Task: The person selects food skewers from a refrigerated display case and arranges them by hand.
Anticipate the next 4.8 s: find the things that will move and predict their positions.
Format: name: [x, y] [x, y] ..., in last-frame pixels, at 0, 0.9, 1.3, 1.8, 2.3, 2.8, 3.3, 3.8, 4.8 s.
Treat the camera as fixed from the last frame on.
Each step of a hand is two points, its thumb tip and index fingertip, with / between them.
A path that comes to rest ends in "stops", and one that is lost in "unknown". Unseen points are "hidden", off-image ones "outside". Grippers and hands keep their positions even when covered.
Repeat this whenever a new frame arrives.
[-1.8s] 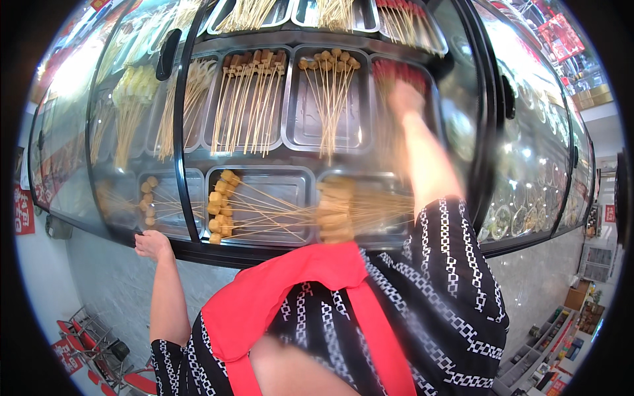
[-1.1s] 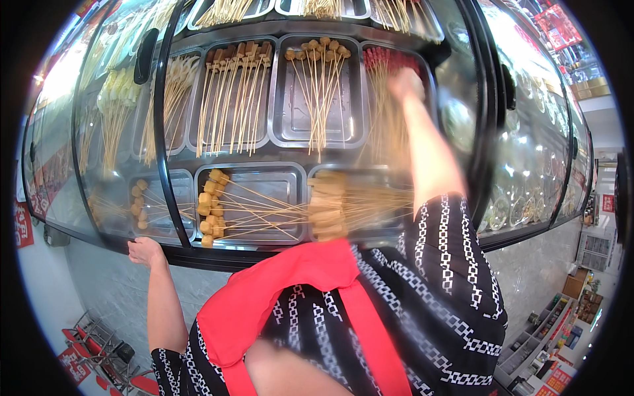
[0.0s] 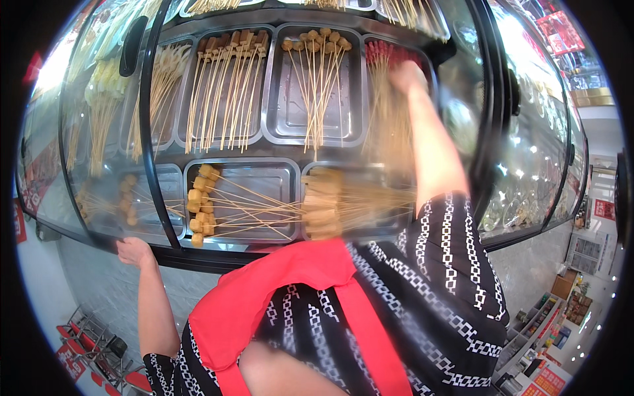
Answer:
bare bamboo skewer: hidden hidden hidden [420, 139] [424, 121] [178, 266] [178, 289] [188, 288] [158, 279]
left hand: [124, 238]/[118, 239] [123, 237]/[118, 239] [121, 236]/[117, 238] [124, 235]/[119, 237] [124, 231]/[120, 235] [186, 252]/[198, 240] [151, 279]/[159, 284] [176, 277]/[185, 279] [194, 302]/[211, 298]
right hand: [394, 74]/[400, 72] [419, 72]/[422, 73] [414, 116]/[415, 113] [416, 111]/[416, 112] [421, 128]/[419, 127] [238, 259]/[232, 253] [348, 147]/[355, 123] [368, 153]/[373, 136] [242, 201]/[239, 183]

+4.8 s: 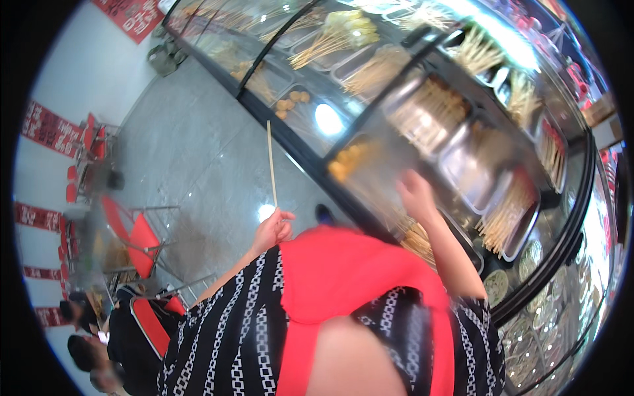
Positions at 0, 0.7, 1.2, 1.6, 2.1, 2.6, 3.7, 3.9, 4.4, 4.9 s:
bare bamboo skewer: [271, 166] [267, 159] [278, 156] [295, 158] [307, 157] [318, 158] [341, 159] [335, 154] [345, 154] [352, 171]
black-framed sliding glass door: [337, 64] [337, 64] [380, 78] [415, 95] [420, 95] [418, 95] [448, 118] [454, 122] [457, 130] [452, 126]
left hand: [276, 209]/[291, 219] [273, 211]/[289, 224] [280, 208]/[292, 222] [291, 208]/[300, 222] [296, 204]/[303, 218] [303, 201]/[308, 216] [319, 204]/[322, 216] [315, 200]/[319, 213] [321, 198]/[324, 210] [318, 212]/[319, 231]
right hand: [395, 181]/[399, 171] [348, 120]/[348, 127] [404, 168]/[401, 171] [443, 212]/[440, 214] [475, 197]/[488, 191] [466, 194]/[462, 199] [508, 234]/[529, 225] [497, 194]/[522, 186] [502, 206]/[525, 195] [522, 211]/[526, 204]

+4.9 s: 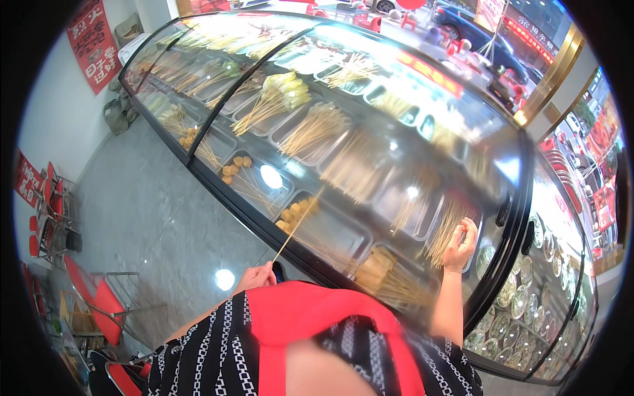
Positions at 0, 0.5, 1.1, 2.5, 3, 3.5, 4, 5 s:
bare bamboo skewer: [297, 226] [258, 236] [201, 208] [155, 119] [117, 71] [111, 74] [119, 66] [110, 93]
left hand: [272, 265]/[275, 283] [245, 285]/[254, 289] [188, 259]/[194, 250] [138, 153]/[140, 155] [105, 99]/[107, 107] [77, 123]/[77, 125] [78, 120]/[77, 119] [85, 120]/[84, 116]
right hand: [462, 227]/[465, 221] [451, 225]/[451, 233] [349, 194]/[363, 179] [358, 198]/[369, 187] [318, 142]/[325, 135] [296, 117]/[300, 111] stops

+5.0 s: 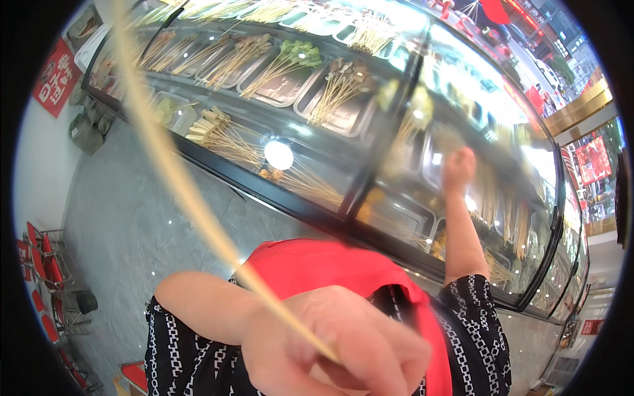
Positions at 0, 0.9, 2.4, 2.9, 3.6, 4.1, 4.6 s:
bare bamboo skewer: [188, 193] [213, 142] [385, 223] [297, 201] [165, 223] [113, 209] [77, 190]
left hand: outside [338, 369]/[339, 349] outside outside/[362, 388] [205, 261]/[212, 264] [132, 237]/[138, 242] [92, 205]/[96, 207]
right hand: [454, 155]/[459, 152] [453, 155]/[457, 153] [456, 152]/[460, 150] [456, 152]/[459, 151] [418, 117]/[421, 111] [239, 78]/[244, 71] [167, 53]/[170, 48]

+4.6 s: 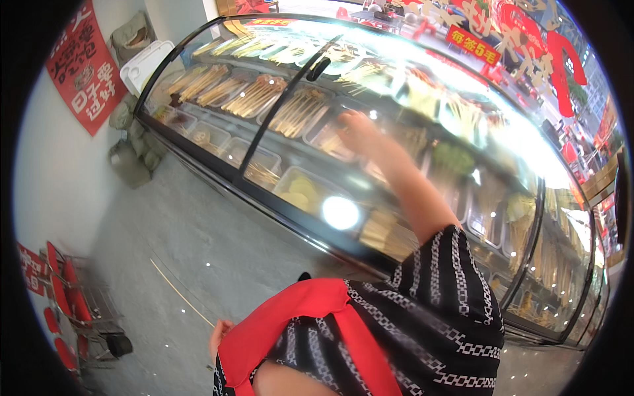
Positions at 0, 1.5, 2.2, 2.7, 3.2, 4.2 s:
bare bamboo skewer: [181, 294] [222, 129] [214, 131] [216, 131] stops
black-framed sliding glass door: [426, 153] [476, 163] [445, 94] stops
bunch of brown meat skewers: hidden [359, 72] [369, 80] [376, 83] [367, 70] [395, 62]
left hand: [219, 318]/[230, 324] [213, 146]/[213, 153] [208, 150]/[207, 159] stops
right hand: [346, 130]/[345, 121] [434, 118]/[440, 126] [382, 83]/[389, 85] [385, 79]/[391, 88] [350, 81]/[365, 83] [418, 48]/[422, 45]

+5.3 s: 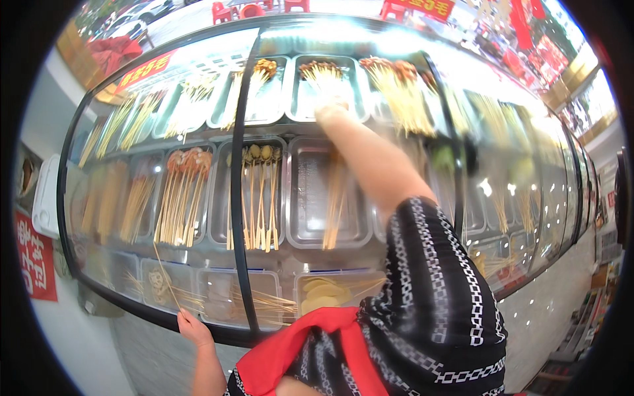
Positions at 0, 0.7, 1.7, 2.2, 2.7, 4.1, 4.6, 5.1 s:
black-framed sliding glass door: [505, 168] [505, 168] [505, 168] [505, 168] [505, 168] [505, 168] [505, 168] [515, 182]
right hand: [318, 110]/[322, 107] [397, 149]/[409, 150] [351, 108]/[346, 115] [416, 115]/[416, 117] [415, 114]/[416, 114] [404, 90]/[409, 88] [399, 88]/[403, 86] [469, 140]/[479, 135]

